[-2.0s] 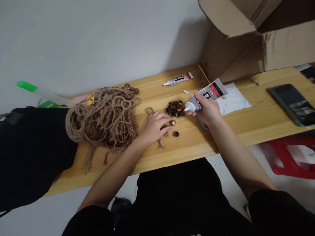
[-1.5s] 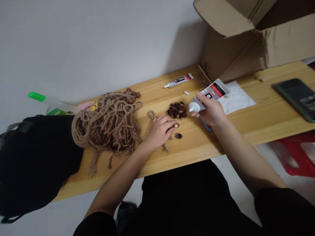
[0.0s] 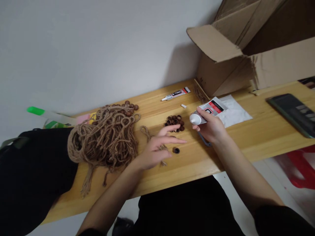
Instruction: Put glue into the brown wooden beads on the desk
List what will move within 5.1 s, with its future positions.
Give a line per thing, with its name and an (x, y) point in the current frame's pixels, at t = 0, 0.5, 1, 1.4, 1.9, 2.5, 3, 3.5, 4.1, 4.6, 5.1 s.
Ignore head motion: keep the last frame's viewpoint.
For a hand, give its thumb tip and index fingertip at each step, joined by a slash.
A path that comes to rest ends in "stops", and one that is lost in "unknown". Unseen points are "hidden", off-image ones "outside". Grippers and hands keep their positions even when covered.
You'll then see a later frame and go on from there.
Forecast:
left hand: (173, 151)/(189, 145) (156, 126)/(155, 115) (157, 135)/(163, 135) (145, 135)/(156, 133) (147, 136)/(155, 138) (155, 137)/(162, 138) (155, 139)/(164, 142) (160, 141)/(165, 144) (169, 140)/(173, 138) (176, 141)/(177, 137) (177, 140)/(181, 137)
right hand: (195, 106)/(195, 115) (198, 106)/(196, 115) (195, 105)/(195, 116) (194, 104)/(195, 116) (195, 103)/(195, 115) (196, 103)/(197, 115) (195, 104)/(196, 115) (195, 103)/(196, 115) (196, 103)/(196, 115) (199, 102)/(197, 113) (200, 101)/(196, 113)

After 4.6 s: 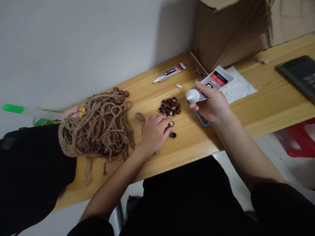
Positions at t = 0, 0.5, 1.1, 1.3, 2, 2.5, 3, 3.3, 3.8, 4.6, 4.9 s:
left hand: (172, 126)/(172, 122) (173, 124)/(177, 120) (167, 122)/(168, 123) (168, 122)/(167, 123) (166, 123)/(167, 124) (167, 123)/(168, 124) (169, 122)/(170, 124) stops
right hand: (193, 76)/(192, 91) (195, 75)/(191, 91) (194, 76)/(190, 91) (193, 76)/(189, 90) (190, 81)/(190, 95) stops

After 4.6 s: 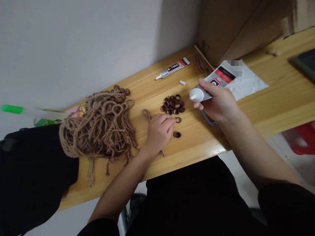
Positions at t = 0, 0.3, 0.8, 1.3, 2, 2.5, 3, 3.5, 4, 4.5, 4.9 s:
left hand: (173, 121)/(177, 122) (172, 120)/(175, 120) (168, 120)/(173, 116) (168, 121)/(172, 119) (168, 121)/(172, 121) stops
right hand: (196, 77)/(197, 92) (196, 76)/(197, 92) (197, 78)/(197, 91) (195, 80)/(196, 92) (194, 79)/(194, 90) (197, 77)/(196, 91) (200, 71)/(194, 92) (209, 65)/(196, 92) (199, 73)/(197, 90) (194, 79)/(193, 91) (194, 81)/(193, 94)

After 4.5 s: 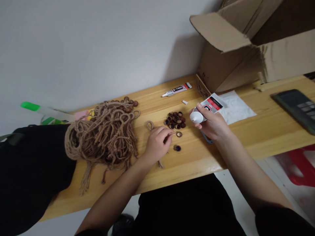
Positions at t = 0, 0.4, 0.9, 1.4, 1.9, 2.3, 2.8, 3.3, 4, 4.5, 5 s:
large silver and red glue tube: (207, 109) (206, 109) (204, 110) (203, 110) (201, 111) (201, 111) (201, 111) (205, 110) (209, 107) (212, 106) (210, 107)
left hand: (170, 134)/(174, 134) (170, 135)/(174, 135) (170, 135)/(174, 133) (170, 134)/(174, 134) (170, 134)/(174, 134) (170, 134)/(174, 134) (171, 134)/(174, 135) (171, 135)/(175, 136) (162, 131)/(166, 131) stops
right hand: (196, 103)/(194, 111) (196, 105)/(194, 114) (195, 107)/(193, 116) (194, 107)/(192, 116) (195, 104)/(193, 118) (194, 104)/(193, 117) (194, 104)/(193, 118) (196, 103)/(196, 115) (200, 101)/(198, 114) (205, 97)/(199, 110) (201, 100)/(207, 121)

